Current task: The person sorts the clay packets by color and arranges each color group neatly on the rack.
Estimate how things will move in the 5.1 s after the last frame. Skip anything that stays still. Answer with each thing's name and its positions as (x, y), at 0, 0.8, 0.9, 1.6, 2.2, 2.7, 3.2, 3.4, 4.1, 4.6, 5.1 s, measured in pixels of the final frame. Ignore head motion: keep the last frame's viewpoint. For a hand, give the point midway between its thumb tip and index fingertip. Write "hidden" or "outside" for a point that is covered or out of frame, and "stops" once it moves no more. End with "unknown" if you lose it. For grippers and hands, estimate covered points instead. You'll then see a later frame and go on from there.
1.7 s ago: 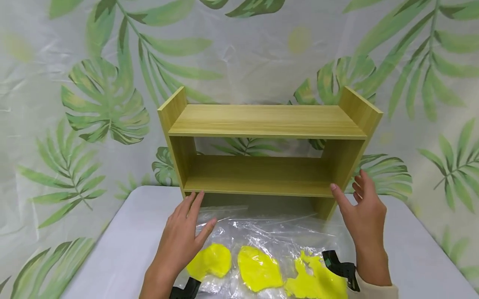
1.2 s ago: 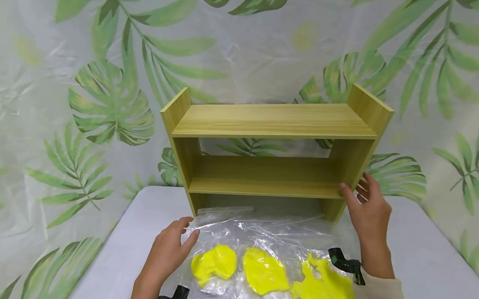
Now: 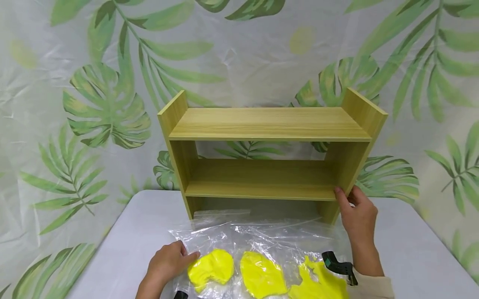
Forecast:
clear bag of kidney-shaped yellow clay: (213, 267) (218, 268) (218, 267) (212, 251) (210, 244) (215, 250) (219, 250) (221, 246) (223, 209) (225, 146) (231, 83)
left hand: (196, 255) (212, 262) (212, 261) (212, 241) (208, 234) (211, 238) (212, 238) (210, 231) (204, 195) (206, 133) (209, 66)

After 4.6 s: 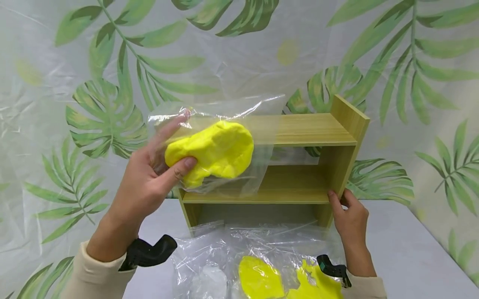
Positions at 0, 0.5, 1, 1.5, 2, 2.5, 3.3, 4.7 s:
clear bag of kidney-shaped yellow clay: (213, 152) (217, 95) (215, 113) (212, 125) stops
left hand: (196, 140) (198, 79) (205, 98) (203, 114) (199, 117) (195, 117) (202, 155) (219, 226)

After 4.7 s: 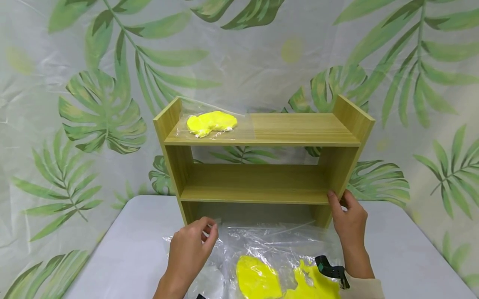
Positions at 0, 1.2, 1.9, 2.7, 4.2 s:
clear bag of oval yellow clay: (257, 277) (257, 277) (258, 277) (259, 277) (246, 265)
left hand: (219, 226) (237, 252) (244, 264) (246, 266) (238, 251)

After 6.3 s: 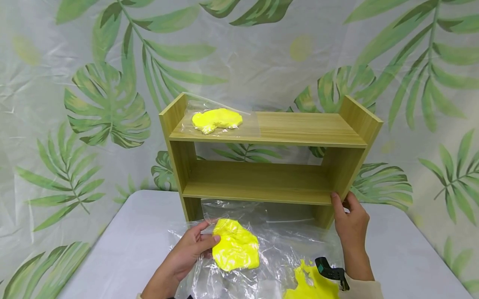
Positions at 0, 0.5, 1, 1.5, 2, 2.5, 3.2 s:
clear bag of oval yellow clay: (236, 246) (235, 245) (241, 256) (250, 251) (257, 227) (266, 183) (274, 128)
left hand: (225, 229) (223, 228) (228, 234) (235, 227) (242, 202) (250, 164) (261, 113)

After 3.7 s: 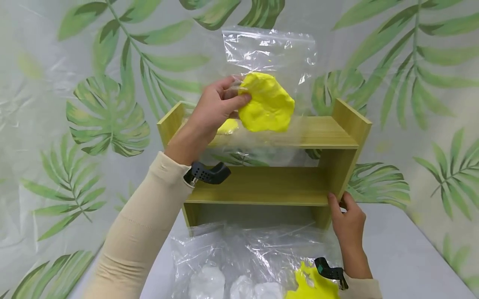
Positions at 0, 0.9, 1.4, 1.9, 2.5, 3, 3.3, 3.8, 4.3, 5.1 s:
clear bag of oval yellow clay: (266, 103) (255, 114) (252, 118) (254, 120) stops
left hand: (254, 90) (245, 105) (241, 112) (240, 116) (242, 118) (233, 107) (241, 118) (242, 166) (241, 202) (267, 232)

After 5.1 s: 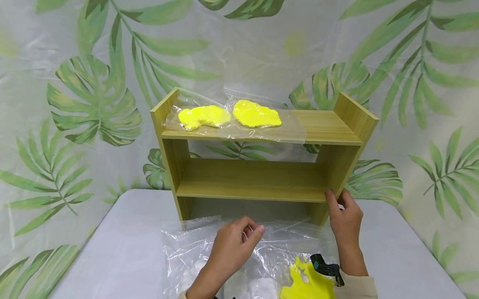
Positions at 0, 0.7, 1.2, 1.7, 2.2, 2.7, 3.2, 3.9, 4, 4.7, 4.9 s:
clear bag of ragged yellow clay: (308, 282) (308, 282) (308, 282) (308, 282) (310, 284) (297, 279) (279, 266) (283, 267) (283, 266) (278, 262) (276, 262)
left hand: (265, 229) (266, 235) (268, 242) (272, 263) (277, 273) (267, 256) (252, 240) (268, 253) stops

